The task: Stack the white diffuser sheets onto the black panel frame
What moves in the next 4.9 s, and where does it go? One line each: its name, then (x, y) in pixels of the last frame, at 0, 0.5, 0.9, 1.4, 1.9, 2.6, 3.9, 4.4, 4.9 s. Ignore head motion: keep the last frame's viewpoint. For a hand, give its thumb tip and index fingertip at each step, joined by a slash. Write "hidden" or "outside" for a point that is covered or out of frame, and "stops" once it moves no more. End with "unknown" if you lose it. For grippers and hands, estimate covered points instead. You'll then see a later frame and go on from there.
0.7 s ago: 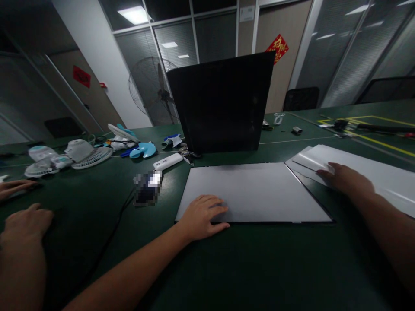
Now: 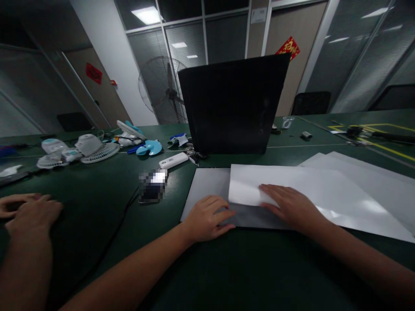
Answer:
glossy white sheet: (308, 194) (274, 199) (266, 198) (262, 198) (257, 197) (256, 197) hidden hidden hidden
translucent white diffuser sheet: (370, 181) (370, 181) (370, 181) (370, 181) (370, 181) (410, 203) (282, 200) (261, 200) (259, 200)
left hand: (234, 227)/(234, 214) (234, 234)/(235, 216) (219, 210)/(214, 204) (214, 200)/(204, 187) (212, 201)/(203, 189) (226, 237)/(231, 207) (227, 218)/(239, 215) (203, 207)/(202, 212) (204, 210)/(207, 210)
right hand: (265, 204)/(260, 189) (288, 184)/(283, 176) (309, 179)/(307, 178) (308, 179)/(317, 177) (301, 179)/(306, 173) (317, 178)/(327, 174) (271, 211)/(261, 206) (322, 180)/(327, 175) (322, 178)/(329, 172)

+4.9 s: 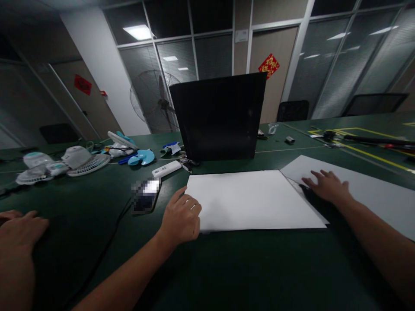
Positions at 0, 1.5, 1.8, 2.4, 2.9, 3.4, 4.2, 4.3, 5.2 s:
translucent white diffuser sheet: (363, 192) (363, 192) (363, 192) (362, 191) (339, 187) (291, 192) (289, 192) (288, 193) (239, 199)
left hand: (197, 215)/(200, 215) (219, 233)/(220, 212) (220, 233)/(220, 212) (220, 233)/(222, 211) (219, 232)/(221, 212) (220, 232)/(222, 212) (219, 228)/(219, 206) (220, 225)/(218, 200) (187, 202)/(190, 208)
right hand: (304, 178)/(310, 172) (301, 178)/(309, 171) (299, 179)/(305, 176) (311, 176)/(317, 172) (298, 172)/(301, 160) (260, 205)/(252, 190) (268, 209)/(257, 205) (266, 211)/(257, 207) (268, 231)/(254, 210)

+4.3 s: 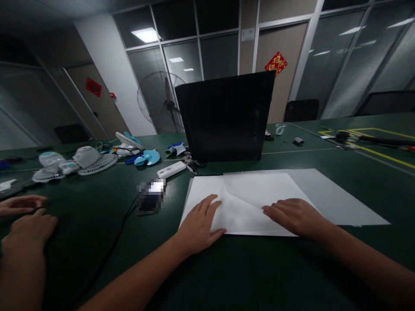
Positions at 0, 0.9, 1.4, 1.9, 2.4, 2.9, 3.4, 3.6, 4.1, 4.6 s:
translucent white diffuser sheet: (298, 199) (245, 204) (246, 204) stops
left hand: (225, 230)/(223, 204) (192, 204)/(194, 211) (194, 204)/(193, 213) (180, 184)/(191, 188) (179, 182)/(191, 188) (199, 198)/(196, 188) (199, 206)/(198, 192) (206, 208)/(198, 194) (210, 209)/(199, 193) (210, 209)/(198, 195)
right hand: (274, 216)/(264, 212) (276, 238)/(261, 215) (276, 241)/(260, 214) (274, 211)/(268, 195) (287, 192)/(294, 190) (285, 194)/(289, 185) (285, 195)/(288, 185) (285, 195)/(287, 184) (284, 193)/(287, 185) (287, 190)/(287, 182)

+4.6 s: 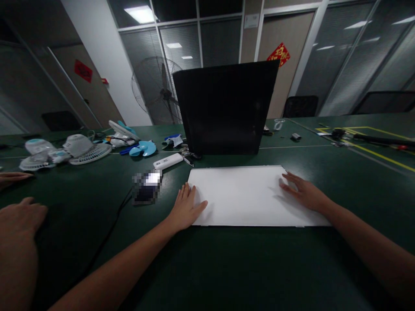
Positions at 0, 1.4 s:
left hand: (207, 201)/(195, 187) (221, 231)/(227, 214)
right hand: (282, 184)/(282, 176) (302, 174)/(296, 172)

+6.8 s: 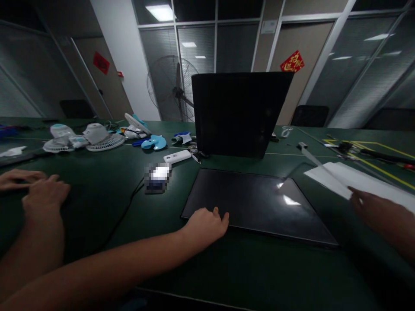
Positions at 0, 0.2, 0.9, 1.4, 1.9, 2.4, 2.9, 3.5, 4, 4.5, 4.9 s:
black flat panel frame: (253, 204) (249, 196) hidden hidden hidden hidden hidden hidden hidden hidden hidden
translucent white diffuser sheet: (366, 186) (366, 186) (366, 186) (366, 186) (358, 203) (243, 187) (246, 190) (248, 194) (255, 196) stops
translucent white diffuser sheet: (347, 186) (314, 187) (250, 193) (250, 193) (250, 193) (250, 193) (250, 193) hidden hidden hidden hidden
left hand: (215, 227)/(230, 215) (224, 220)/(233, 209) (228, 219)/(229, 215) (227, 218)/(231, 213) (228, 218)/(230, 215) (231, 214)/(233, 212) (228, 217)/(225, 215) (222, 202)/(214, 184) (216, 200)/(204, 184) stops
right hand: (342, 199)/(340, 190) (294, 204)/(282, 192) (268, 205)/(258, 196) (322, 186)/(333, 184) (310, 179)/(312, 178) (246, 212)/(236, 206) (239, 214)/(234, 210) (259, 202)/(256, 189) unknown

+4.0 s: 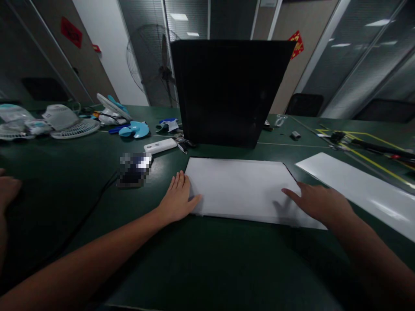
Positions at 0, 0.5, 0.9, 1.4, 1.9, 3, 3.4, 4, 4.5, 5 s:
translucent white diffuser sheet: hidden hidden hidden hidden outside outside outside outside hidden (258, 213)
glossy white sheet: (363, 190) (363, 190) (363, 190) (363, 190) outside (244, 188) (241, 188) (241, 188) (241, 188) hidden
left hand: (200, 195)/(188, 176) (198, 194)/(192, 176) (198, 194)/(190, 177) (198, 191)/(193, 176) (192, 182)/(191, 172) (194, 186)/(190, 172) (188, 185)/(192, 173) (192, 187)/(192, 173) (193, 184)/(191, 173) (196, 188)/(195, 172)

